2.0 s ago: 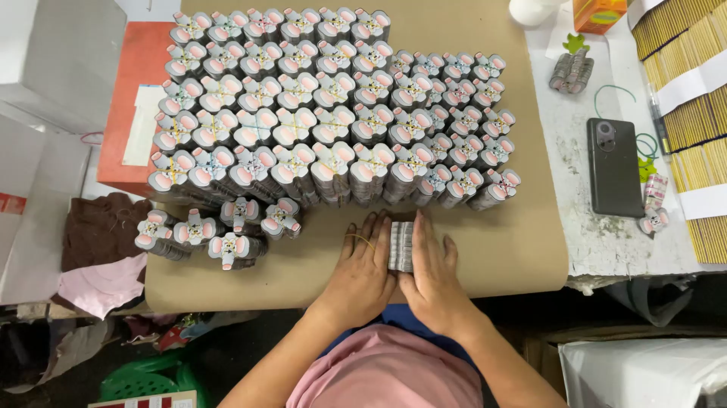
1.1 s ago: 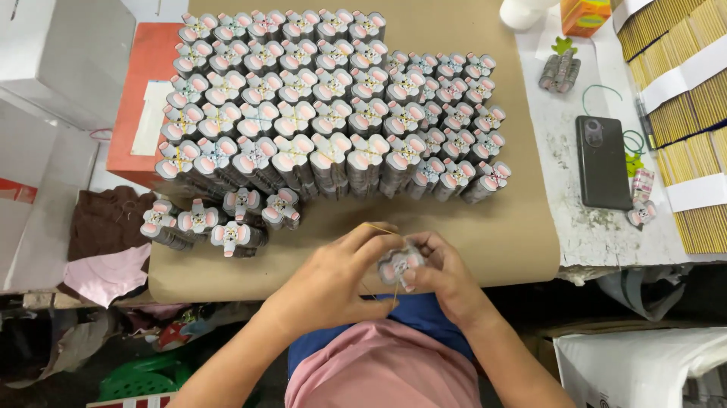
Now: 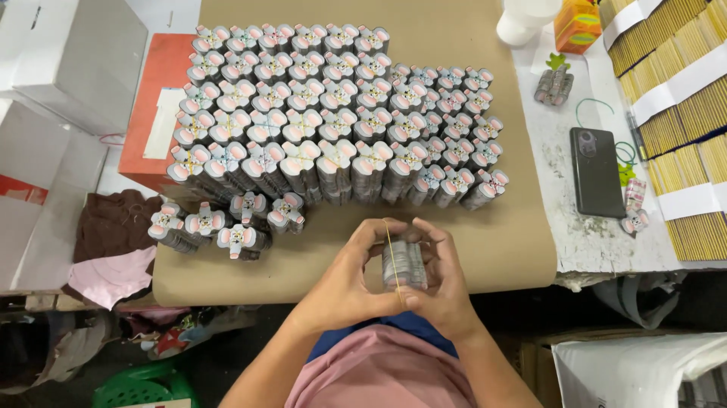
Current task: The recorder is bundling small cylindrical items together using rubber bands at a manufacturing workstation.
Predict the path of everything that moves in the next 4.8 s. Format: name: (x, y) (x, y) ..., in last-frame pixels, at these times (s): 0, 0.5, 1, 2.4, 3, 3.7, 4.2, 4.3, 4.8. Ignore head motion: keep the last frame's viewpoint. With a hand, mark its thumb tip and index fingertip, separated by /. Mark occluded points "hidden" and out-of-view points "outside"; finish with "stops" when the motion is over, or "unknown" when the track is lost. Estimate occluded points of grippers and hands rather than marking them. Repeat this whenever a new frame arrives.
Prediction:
stack of grey elephant cutouts: (403, 264) (411, 250) (428, 68) (408, 73) stops
stack of grey elephant cutouts: (286, 212) (286, 212) (286, 212) (286, 209) (290, 226) (399, 256) (401, 240) (407, 237) (398, 242)
left hand: (410, 302)/(403, 229) (398, 287)/(384, 250) (319, 286)/(319, 266) (303, 234)/(270, 201) (310, 233)/(274, 209) (387, 289)/(397, 229) (387, 277)/(353, 229) (369, 268)/(360, 259) (373, 259)/(365, 262)
right hand: (401, 294)/(418, 223) (425, 283)/(425, 228) (450, 47)/(441, 59) (435, 97)/(435, 107) (370, 252)/(367, 238) (397, 283)/(420, 217) (401, 270)/(410, 227) (398, 264)/(418, 227) (381, 267)/(420, 237)

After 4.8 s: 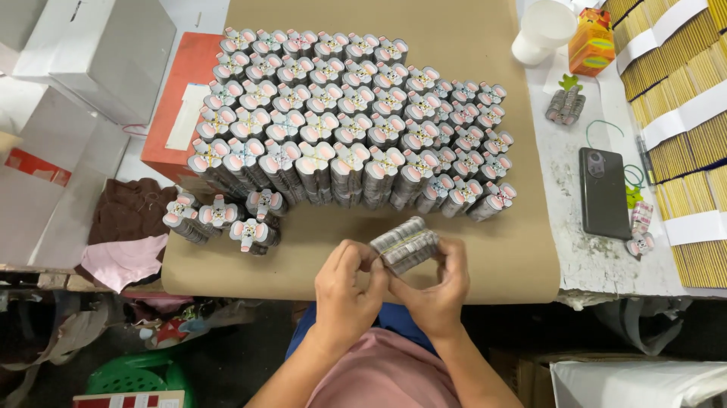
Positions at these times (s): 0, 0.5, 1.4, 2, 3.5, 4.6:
stack of grey elephant cutouts: (403, 246) (397, 275) (408, 282) (393, 249) (399, 246) (409, 257)
yellow rubber band: (400, 247) (359, 264) (402, 295) hidden (358, 250) hidden
left hand: (378, 260)/(371, 262) (324, 250)/(365, 216) (374, 259)/(366, 221) (364, 285)/(369, 218) (389, 278)/(381, 226) (388, 289)/(379, 226)
right hand: (385, 270)/(425, 243) (399, 310)/(406, 251) (415, 312)/(412, 259) (400, 279)/(404, 224) (409, 275)/(419, 220) (409, 284)/(420, 217)

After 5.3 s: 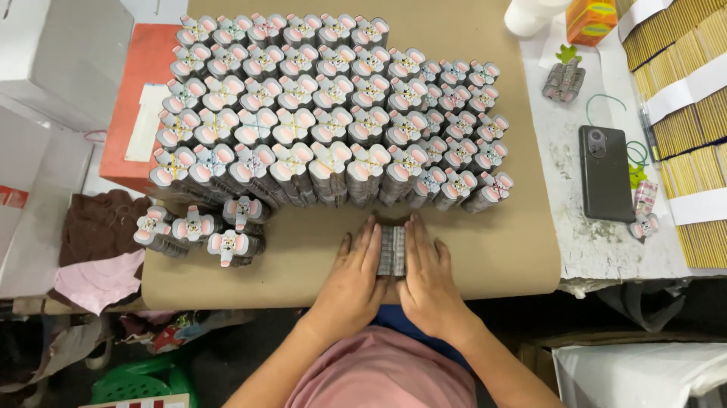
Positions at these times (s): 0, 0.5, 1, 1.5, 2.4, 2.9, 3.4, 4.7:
stack of grey elephant cutouts: (391, 250) (393, 258) (404, 249) (380, 285) (409, 230) (410, 261) (382, 259) (397, 259)
yellow rubber band: hidden hidden hidden (374, 239) (319, 258) (344, 234) (370, 262) hidden
left hand: (386, 280)/(374, 226) (377, 287)/(377, 233) (350, 307)/(324, 311) (368, 322)/(392, 252) (245, 284)/(254, 292) (319, 239)/(297, 190) (389, 301)/(380, 208) (384, 285)/(385, 227)
right hand: (400, 277)/(411, 222) (401, 284)/(410, 227) (421, 272)/(406, 226) (399, 291)/(388, 229) (443, 243)/(412, 216) (452, 273)/(416, 225) (396, 286)/(414, 202) (410, 283)/(415, 228)

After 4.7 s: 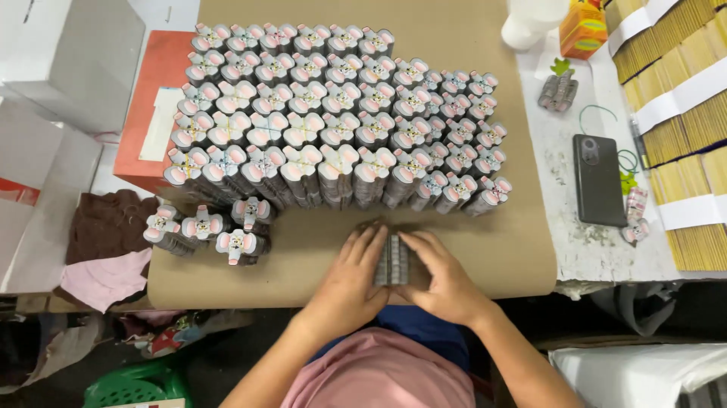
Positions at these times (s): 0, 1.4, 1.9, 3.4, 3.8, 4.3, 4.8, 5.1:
stack of grey elephant cutouts: (391, 261) (401, 43) stops
stack of grey elephant cutouts: (241, 245) (241, 245) (250, 276) (401, 239) (403, 242) (405, 261) (452, 255) (451, 173)
left hand: (377, 287)/(379, 229) (305, 252)/(286, 242) (262, 283)/(208, 272) (378, 274)/(361, 207) (395, 270)/(383, 223) (401, 283)/(386, 228) (421, 247)/(417, 201) (392, 187)/(408, 141)
right hand: (403, 285)/(408, 231) outside (346, 264)/(336, 246) (398, 272)/(401, 207) (407, 273)/(419, 219) (436, 286)/(435, 222) (448, 283)/(455, 237) (442, 194)/(458, 158)

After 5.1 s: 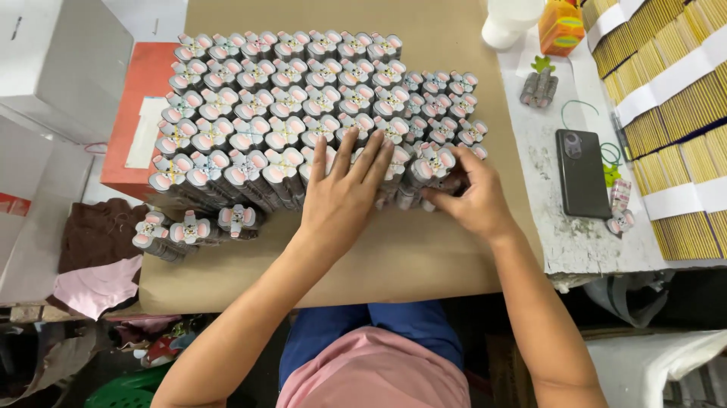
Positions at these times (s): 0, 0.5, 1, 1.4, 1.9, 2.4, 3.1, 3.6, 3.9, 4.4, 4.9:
stack of grey elephant cutouts: (240, 220) (240, 220) (240, 220) (265, 235) (355, 246) (382, 237) (374, 241) (371, 273) (373, 273) (392, 272) (370, 276)
yellow rubber band: hidden hidden hidden hidden hidden (376, 243) (366, 248) (364, 280) (371, 281) (384, 282) (362, 290)
left hand: (373, 187)/(386, 141) (385, 190)/(409, 155) (250, 238)/(200, 221) (263, 248)/(228, 232) (340, 285)/(327, 245) (346, 262)/(340, 257) (342, 267)/(334, 268) (345, 271)/(326, 285) (360, 281)/(351, 295) (359, 273)/(355, 266) (335, 272)/(336, 214)
right hand: (424, 192)/(438, 156) (421, 193)/(421, 147) (466, 196)/(491, 151) (362, 276)/(354, 249) (362, 270)/(357, 223) (358, 272)/(404, 226) (357, 271)/(395, 225) (375, 299)/(370, 241) (373, 305)/(365, 251) (400, 305)/(384, 245) (378, 312)/(373, 248)

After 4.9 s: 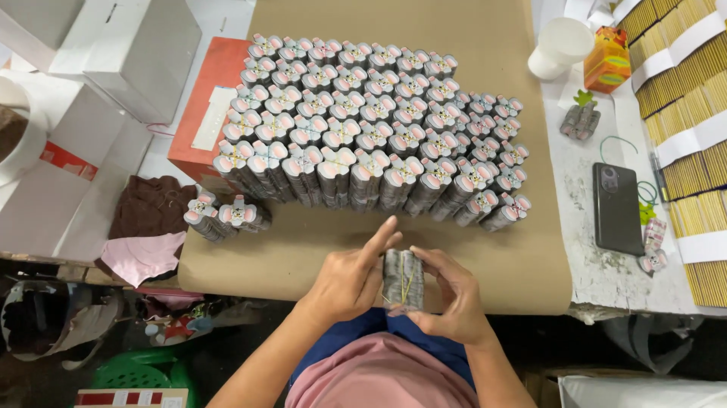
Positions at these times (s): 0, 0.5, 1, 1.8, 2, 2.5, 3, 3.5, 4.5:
stack of grey elephant cutouts: (402, 281) (440, 255) (400, 260) (408, 251) (415, 251) (411, 249) (417, 263) (412, 257) (417, 253)
yellow rubber band: (401, 290) hidden hidden hidden (364, 242) (375, 246) (373, 247) (371, 248) (379, 250)
left hand: (377, 269)/(388, 214) (373, 280)/(374, 222) (396, 289)/(391, 227) (391, 282)/(401, 224) (390, 285)/(389, 216) (404, 281)/(395, 226) (404, 291)/(395, 214) (401, 281)/(404, 227) (407, 284)/(400, 232)
right hand: (413, 315)/(414, 252) (454, 278)/(440, 231) (410, 287)/(420, 224) (407, 282)/(416, 217) (415, 282)/(424, 225) (417, 278)/(431, 224) (416, 292)/(428, 227) (409, 286)/(420, 230) (416, 284)/(436, 233)

